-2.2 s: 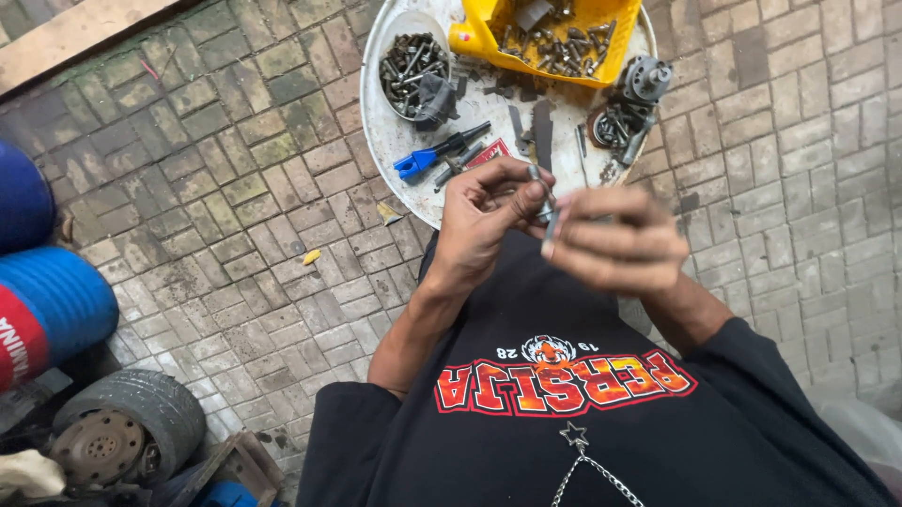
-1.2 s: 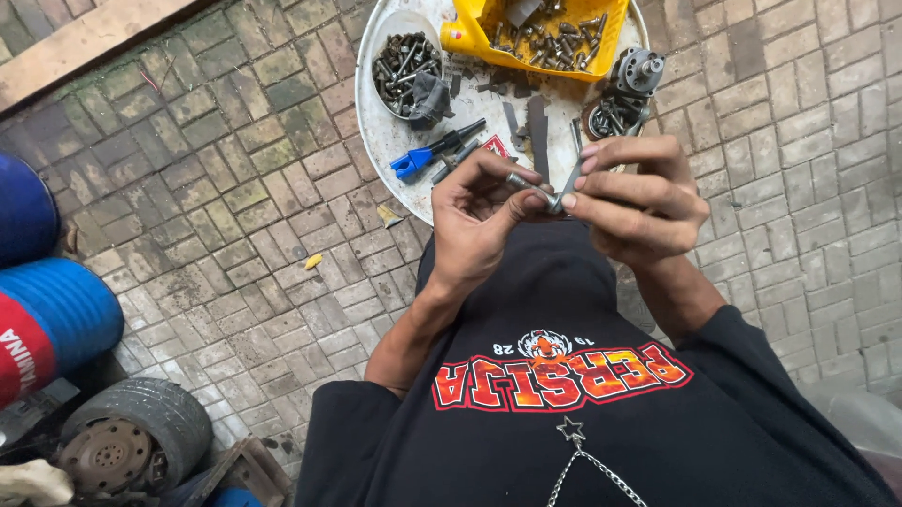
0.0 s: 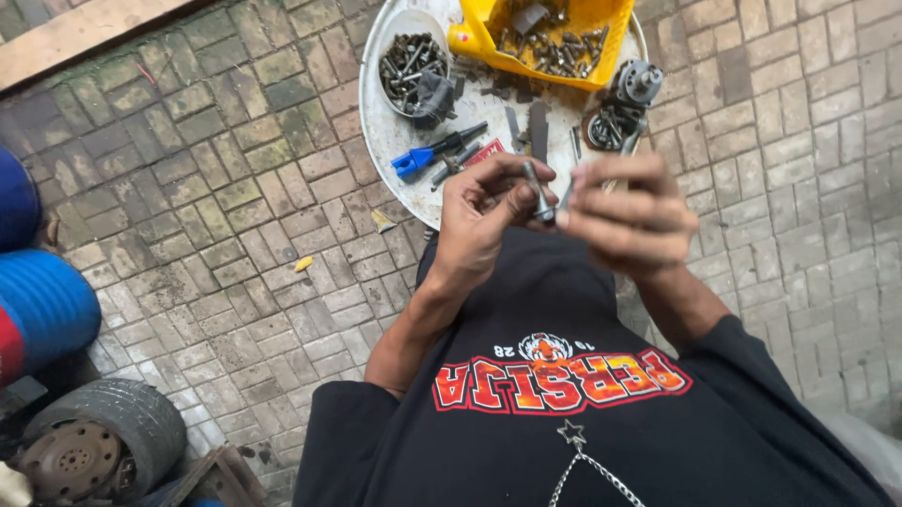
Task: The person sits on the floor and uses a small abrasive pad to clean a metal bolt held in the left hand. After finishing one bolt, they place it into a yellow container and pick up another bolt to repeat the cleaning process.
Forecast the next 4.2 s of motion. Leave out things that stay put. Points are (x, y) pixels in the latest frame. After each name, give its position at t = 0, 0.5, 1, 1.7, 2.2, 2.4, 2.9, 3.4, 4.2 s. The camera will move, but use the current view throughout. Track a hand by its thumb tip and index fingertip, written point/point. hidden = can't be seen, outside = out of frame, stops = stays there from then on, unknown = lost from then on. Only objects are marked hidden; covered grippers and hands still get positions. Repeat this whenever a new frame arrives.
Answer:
silver metal bolt: (538, 193) (542, 200) (533, 196) (529, 196) (539, 191) (538, 187) (508, 168) (507, 156) (514, 145)
folded grey abrasive pad: (568, 194) (563, 201) (562, 200) (565, 187) (576, 178) (568, 197) (592, 145) (585, 140) (557, 146)
left hand: (537, 184)/(545, 171) (547, 194)/(549, 181) (536, 191)/(537, 179) (531, 190)/(532, 178) (541, 185)/(540, 174) (540, 184)/(538, 173) (510, 161)/(512, 155) (508, 155)/(503, 149) (518, 140)/(512, 127)
right hand: (576, 222)/(559, 225) (576, 220)/(553, 225) (565, 219)/(552, 223) (573, 204)/(553, 210) (585, 191)/(567, 201) (580, 224)/(559, 225) (576, 147)/(612, 104) (582, 139)/(592, 83) (549, 153)/(549, 141)

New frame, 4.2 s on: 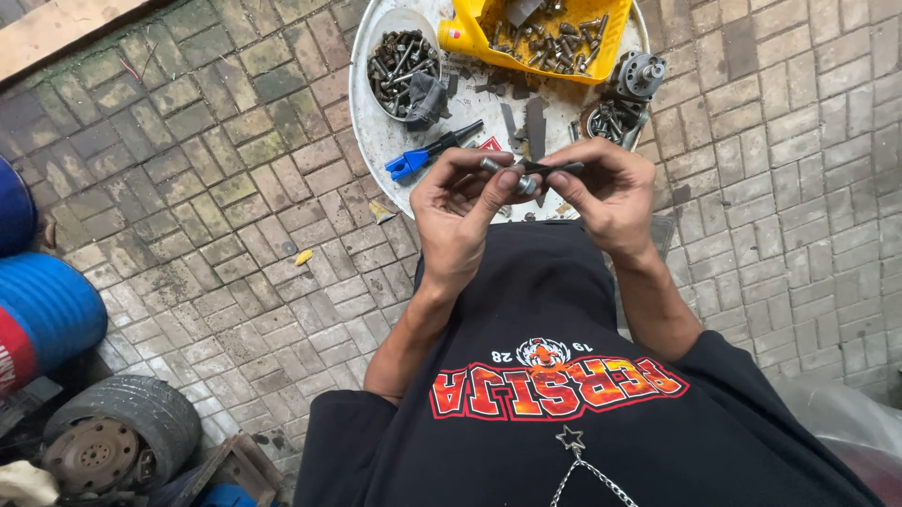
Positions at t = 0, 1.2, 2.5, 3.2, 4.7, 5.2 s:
silver metal bolt: (509, 175) (511, 178) (516, 176) (508, 180) (433, 196) (446, 179)
folded grey abrasive pad: (554, 168) (563, 154) (553, 185) (569, 193) (445, 228) (465, 200)
left hand: (513, 171)/(506, 155) (515, 170)/(512, 161) (525, 174)/(515, 164) (503, 176)/(510, 152) (439, 197)/(435, 182) (453, 179)/(449, 166)
right hand: (546, 174)/(546, 162) (551, 159)/(552, 152) (568, 183)/(547, 190) (569, 200)/(566, 184) (457, 236)/(436, 243) (474, 222)/(456, 215)

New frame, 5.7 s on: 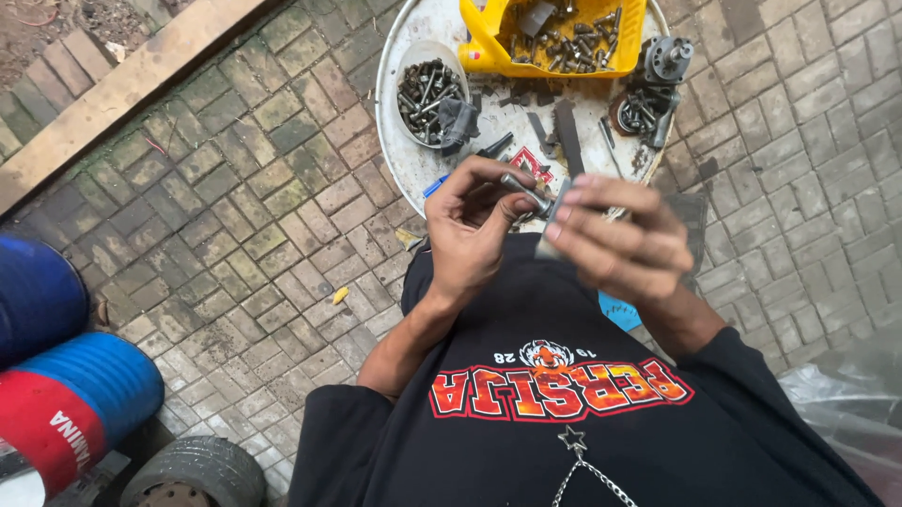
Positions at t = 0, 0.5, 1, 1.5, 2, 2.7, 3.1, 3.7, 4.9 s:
silver metal bolt: (527, 194) (527, 192) (528, 194) (529, 196) (533, 199) (534, 194) (528, 195) (528, 197) (527, 214)
folded grey abrasive pad: (554, 220) (540, 245) (543, 238) (552, 227) (570, 202) (567, 208) (549, 234) (544, 242) (539, 223)
left hand: (533, 190)/(526, 179) (532, 189)/(524, 175) (534, 193)/(526, 180) (536, 197)/(522, 183) (539, 198)/(531, 184) (538, 191)/(536, 177) (537, 197)/(526, 182) (536, 197)/(521, 187) (534, 205)/(538, 196)
right hand: (567, 243)/(545, 236) (559, 263)/(534, 258) (563, 257)/(537, 252) (571, 252)/(551, 242) (584, 230)/(556, 230) (584, 228)/(557, 221) (568, 258)/(541, 249) (566, 277)/(538, 260) (557, 230)/(532, 239)

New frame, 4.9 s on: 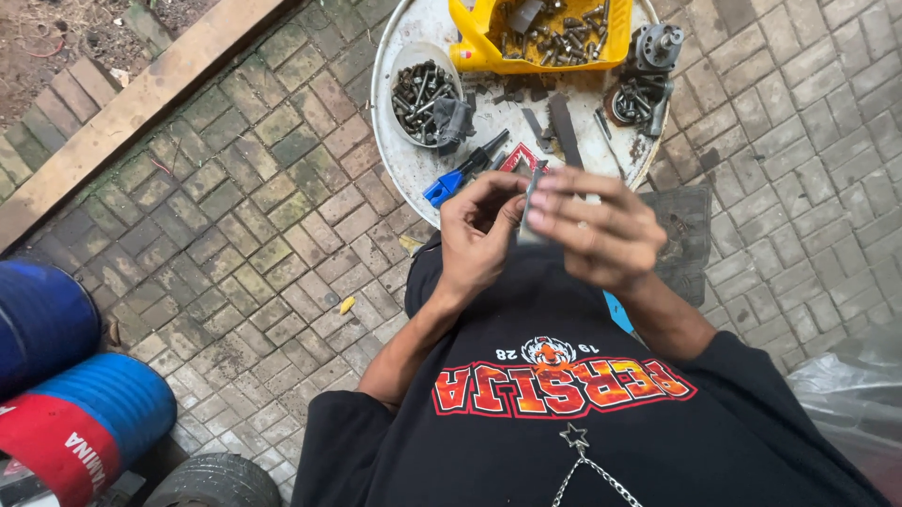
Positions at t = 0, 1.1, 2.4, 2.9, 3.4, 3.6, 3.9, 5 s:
silver metal bolt: (520, 201) (533, 202) (520, 251) (548, 243) (586, 241) (597, 241) (607, 245) (622, 239)
folded grey abrasive pad: (531, 207) (536, 235) (544, 224) (578, 225) (618, 253) (630, 266) (641, 280) (649, 242)
left hand: (527, 192)/(530, 183) (529, 195)/(543, 196) (524, 258)/(513, 244) (549, 251)/(538, 237) (583, 246)/(576, 236) (595, 242)/(591, 235) (605, 247)/(599, 240) (620, 239)/(617, 230)
right hand: (549, 212)/(525, 223) (562, 269)/(530, 256) (536, 234)/(552, 208) (570, 227)/(582, 211) (605, 251)/(611, 254) (642, 258)/(626, 270) (670, 288)/(635, 290) (680, 254)/(640, 246)

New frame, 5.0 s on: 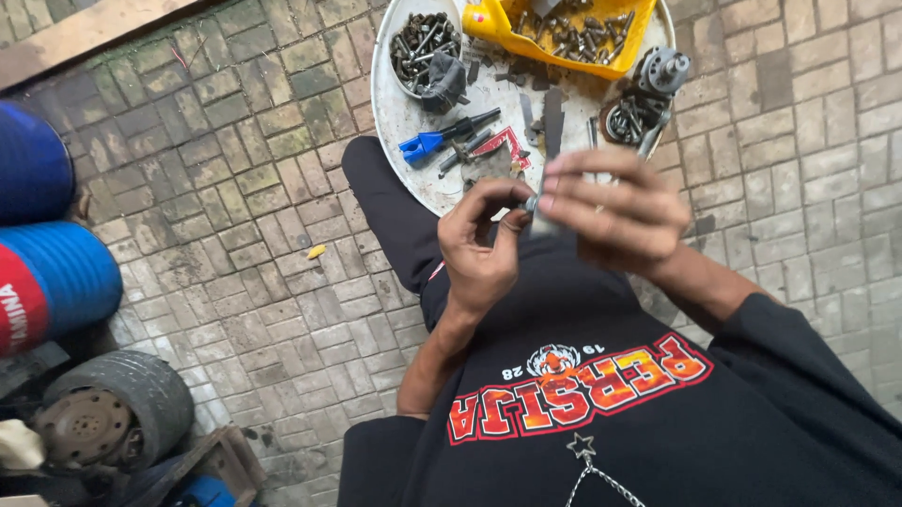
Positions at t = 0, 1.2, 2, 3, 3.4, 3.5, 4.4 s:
folded grey abrasive pad: (545, 206) (536, 223) (523, 244) (525, 242) (534, 239) (531, 214) (536, 234)
left hand: (527, 201)/(530, 194) (512, 201)/(526, 201) (503, 195)/(523, 199) (506, 202)/(523, 204) (514, 203)/(521, 201) stops
right hand: (569, 224)/(538, 209) (567, 262)/(532, 237) (556, 222)/(524, 203) (569, 275)/(525, 240) (564, 275)/(529, 250) (566, 261)/(529, 223) (578, 276)/(536, 251)

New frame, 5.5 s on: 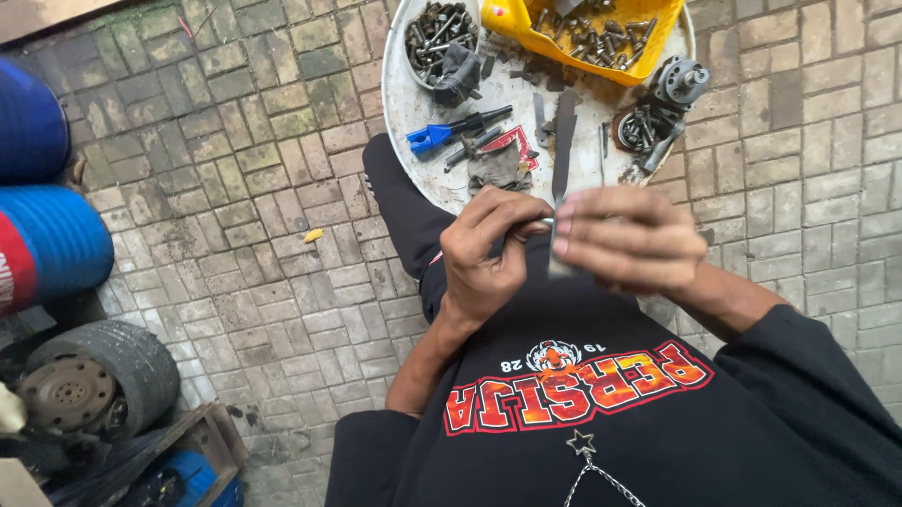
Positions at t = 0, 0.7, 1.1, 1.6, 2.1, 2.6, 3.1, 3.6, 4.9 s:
silver metal bolt: (547, 221) (551, 224) (551, 224) (542, 213) (531, 200) (538, 201) (552, 186) (425, 97) hidden
folded grey abrasive pad: (560, 241) (565, 230) (575, 214) (561, 232) (550, 207) (559, 202) (574, 125) (589, 154) (603, 161)
left hand: (546, 213)/(554, 213) (545, 213)/(552, 213) (542, 213)/(547, 214) (530, 208)/(541, 209) (522, 205)/(535, 199) (526, 202)/(546, 204) (542, 182)/(558, 185) (446, 71)/(438, 65) (556, 49)/(566, 52)
right hand: (596, 286)/(555, 255) (595, 267)/(560, 241) (603, 253)/(568, 222) (584, 256)/(556, 241) (577, 253)/(543, 217) (588, 253)/(553, 212) (578, 125)/(567, 129) (580, 152)/(584, 146) (603, 161)/(604, 158)

